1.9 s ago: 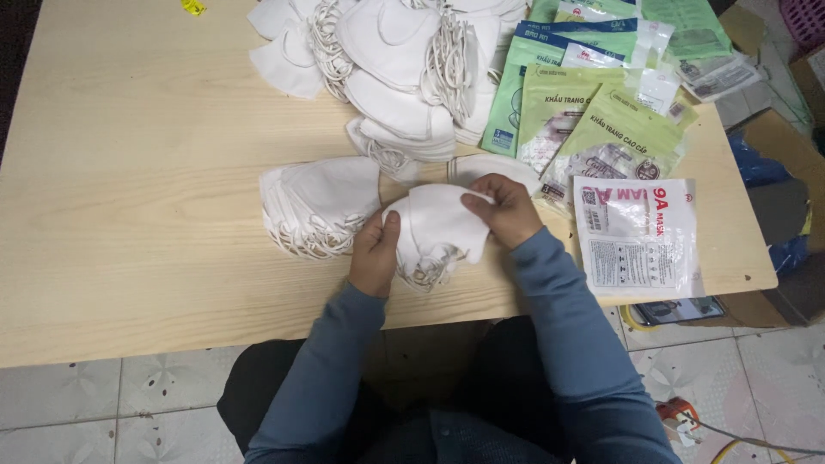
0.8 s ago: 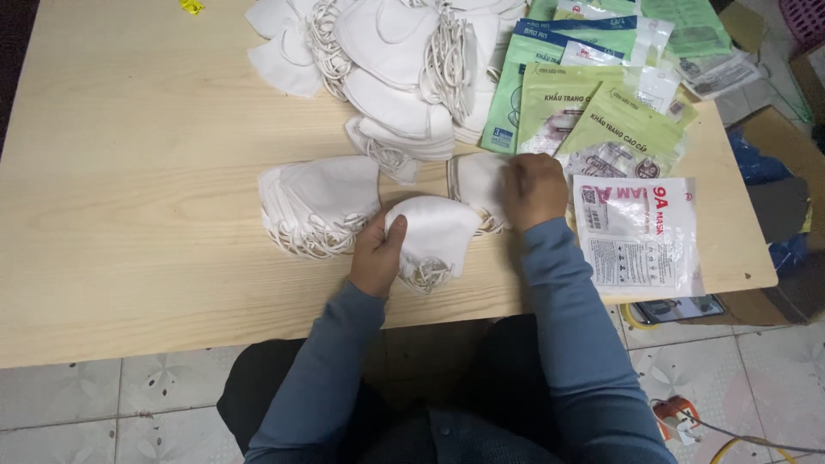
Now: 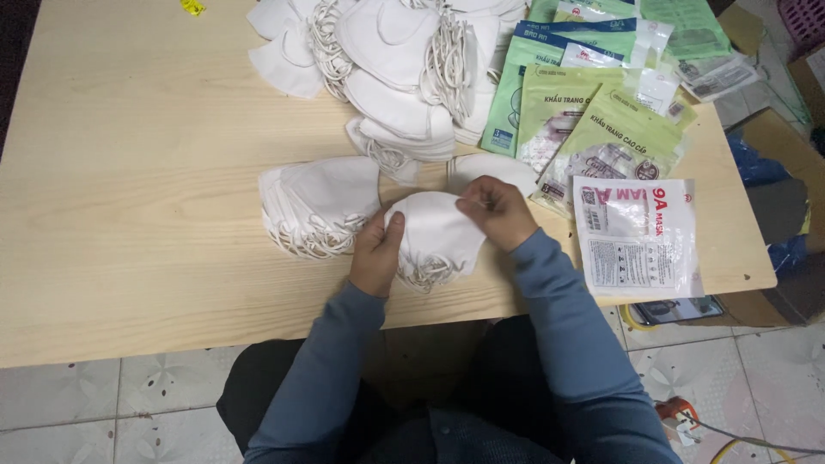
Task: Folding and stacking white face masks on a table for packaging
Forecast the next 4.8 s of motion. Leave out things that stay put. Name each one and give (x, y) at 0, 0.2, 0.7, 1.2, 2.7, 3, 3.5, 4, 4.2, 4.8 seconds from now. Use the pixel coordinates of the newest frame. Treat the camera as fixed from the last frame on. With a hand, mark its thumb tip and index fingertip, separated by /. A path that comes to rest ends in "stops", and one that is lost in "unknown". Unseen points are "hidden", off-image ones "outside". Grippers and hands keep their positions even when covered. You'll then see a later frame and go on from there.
white folded face mask: hidden hidden hidden hidden (482, 185) (482, 185) (494, 181) (442, 229) (438, 231) (435, 233)
left hand: (396, 209)/(408, 201) (400, 212)/(411, 206) (400, 213)/(408, 199) (405, 227)/(420, 217) (403, 218)/(415, 216) (402, 219)/(414, 215) (400, 215)/(409, 211) (387, 203)/(411, 217) (387, 206)/(409, 219) (400, 207)/(414, 213)
right hand: (457, 203)/(461, 196) (446, 208)/(449, 202) (483, 183)/(479, 179) (490, 190)/(522, 145) (492, 190)/(513, 153) (493, 188)/(513, 151) (524, 157)/(534, 152) (459, 197)/(464, 188) (455, 199)/(461, 188) (448, 201)/(454, 190)

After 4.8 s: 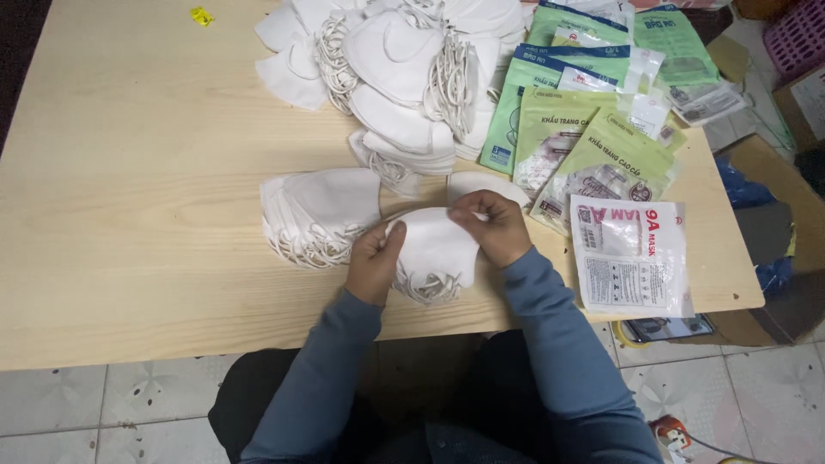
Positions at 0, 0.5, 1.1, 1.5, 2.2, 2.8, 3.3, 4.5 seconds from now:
stack of folded white masks: (432, 256) (433, 256) (427, 257) (432, 261) (444, 271) (448, 248) (490, 216) (454, 248)
white folded face mask: (485, 187) (485, 187) (493, 182) (438, 250) hidden hidden hidden hidden
left hand: (401, 219)/(415, 225) (402, 233)/(405, 209) (404, 239)/(413, 230) (413, 232)/(416, 228) (408, 225)/(419, 218) (400, 216)/(420, 218) (419, 214)/(429, 210) (470, 249)/(440, 213)
right hand: (448, 214)/(454, 203) (485, 208)/(508, 175) (532, 173)/(538, 167) (455, 226)/(457, 215) (453, 269)/(453, 242) (453, 270)/(455, 249) (501, 239)/(511, 228) (511, 218)/(515, 190)

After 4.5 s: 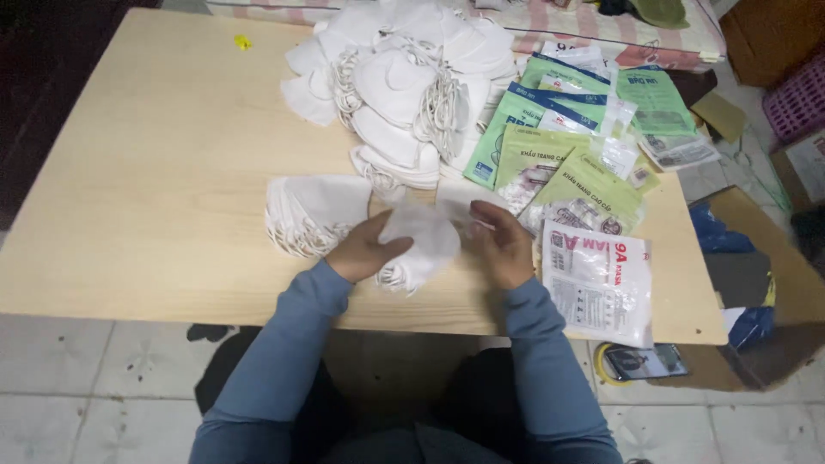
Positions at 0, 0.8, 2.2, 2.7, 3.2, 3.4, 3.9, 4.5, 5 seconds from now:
stack of folded white masks: (418, 245) (397, 249) (397, 258) stops
left hand: (429, 245)/(411, 215) (370, 200)/(378, 209) (369, 201)/(391, 211) (370, 204)/(389, 210) (371, 207)/(393, 221) (371, 208)/(391, 221) (372, 204)/(395, 218) stops
right hand: (475, 226)/(480, 203) (399, 259)/(409, 232) (420, 243)/(422, 213) (422, 256)/(418, 233) (406, 255)/(405, 237) (412, 251)/(408, 235) (410, 254)/(408, 232) (412, 247)/(422, 209) (413, 252)/(411, 232)

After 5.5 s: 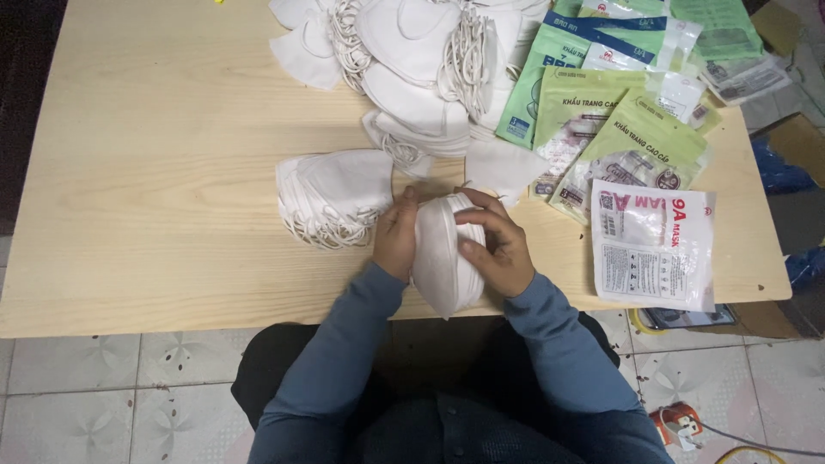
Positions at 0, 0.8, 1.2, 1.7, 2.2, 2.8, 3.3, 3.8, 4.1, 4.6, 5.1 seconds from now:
stack of folded white masks: (446, 254) (447, 254) (446, 256) (446, 255) (448, 254) (447, 245) (489, 185) (466, 210) (472, 228) (586, 171) (552, 188)
left hand: (409, 186)/(435, 203) (414, 188)/(434, 202) (415, 186)/(434, 201) (413, 185)/(437, 210) (413, 184)/(434, 209) (415, 184)/(427, 196) (451, 227)/(455, 214) (468, 240)/(464, 224) (475, 247)/(474, 231) (541, 251)/(535, 241) (607, 233)/(606, 197)
right hand: (462, 243)/(455, 221) (458, 244)/(451, 215) (458, 238)/(453, 204) (456, 241)/(449, 218) (459, 238)/(450, 222) (450, 246)/(473, 176) (520, 194)/(546, 175) (488, 234)/(495, 196) (495, 223)/(499, 202) (586, 195)/(584, 168) (577, 217)/(568, 185)

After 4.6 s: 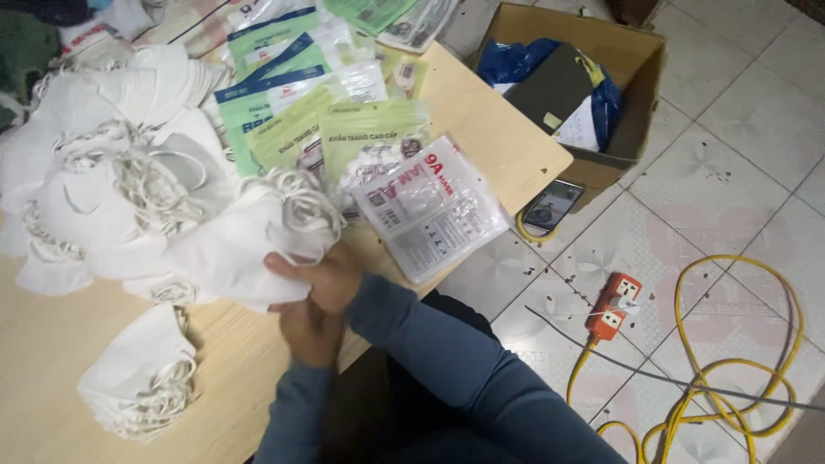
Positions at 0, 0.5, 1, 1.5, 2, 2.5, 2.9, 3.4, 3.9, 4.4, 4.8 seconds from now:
stack of folded white masks: (255, 242) (241, 276) (212, 333) (321, 243) (293, 307) (300, 305) (301, 313) (296, 323) (310, 335) (294, 341) (244, 428)
white and red 9A mask bag: (431, 210) (428, 207) (297, 282) (279, 313) (270, 316) (266, 334) (259, 331) (255, 322) (238, 340) (283, 350) (263, 418)
left hand: (330, 297)/(318, 294) (390, 230)/(360, 208) (374, 271)/(351, 249) (346, 339)/(301, 314) (340, 347)/(313, 330) (320, 343)/(314, 357) (318, 355)/(317, 368) (287, 351)/(275, 339) (268, 355)/(262, 340) (320, 402)/(316, 384) (211, 449)/(205, 436)
right hand: (264, 264)/(262, 236) (286, 278)/(273, 251) (257, 337)/(227, 299) (332, 264)/(332, 238) (295, 323)/(298, 278) (304, 322)/(309, 280) (302, 324)/(307, 281) (293, 337)/(298, 296) (316, 355)/(307, 337) (299, 369)/(288, 352) (263, 396)/(243, 372)

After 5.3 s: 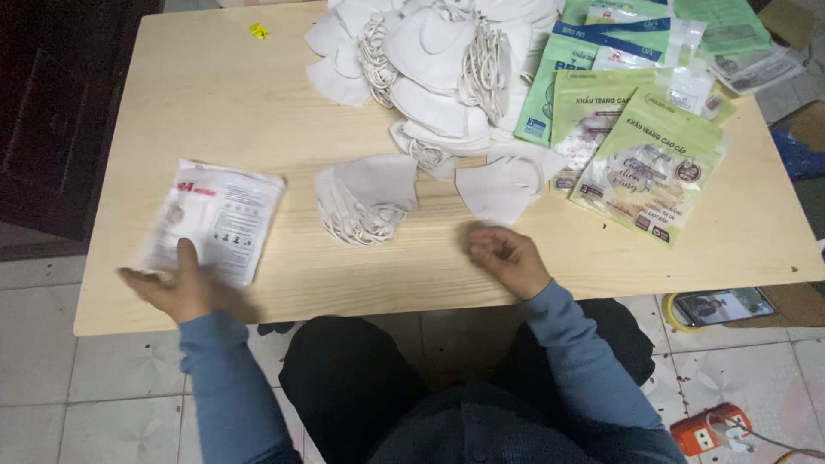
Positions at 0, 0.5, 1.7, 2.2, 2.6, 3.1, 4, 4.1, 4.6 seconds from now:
white folded face mask: (496, 189) (496, 189) (491, 193) (466, 209) (452, 231) (449, 228) (452, 234) (451, 235) hidden
white folded face mask: (531, 161) (531, 161) (531, 161) (531, 161) (531, 161) (514, 171) (486, 197) (482, 198) (293, 136)
left hand: (179, 243)/(120, 272) (440, 194)/(441, 183) (453, 216)/(452, 199) (442, 207)/(453, 198) (439, 204)/(440, 199) (430, 203)/(435, 201) (435, 195)/(445, 191) (437, 198)/(445, 191) (250, 178)/(242, 165)
right hand: (473, 252)/(469, 237) (485, 211)/(487, 194) (477, 220)/(477, 201) (497, 186)/(502, 176) (496, 195)/(502, 189) (509, 189)/(521, 170) (476, 208)/(476, 202) (475, 208)/(476, 201) (443, 194)/(442, 183)

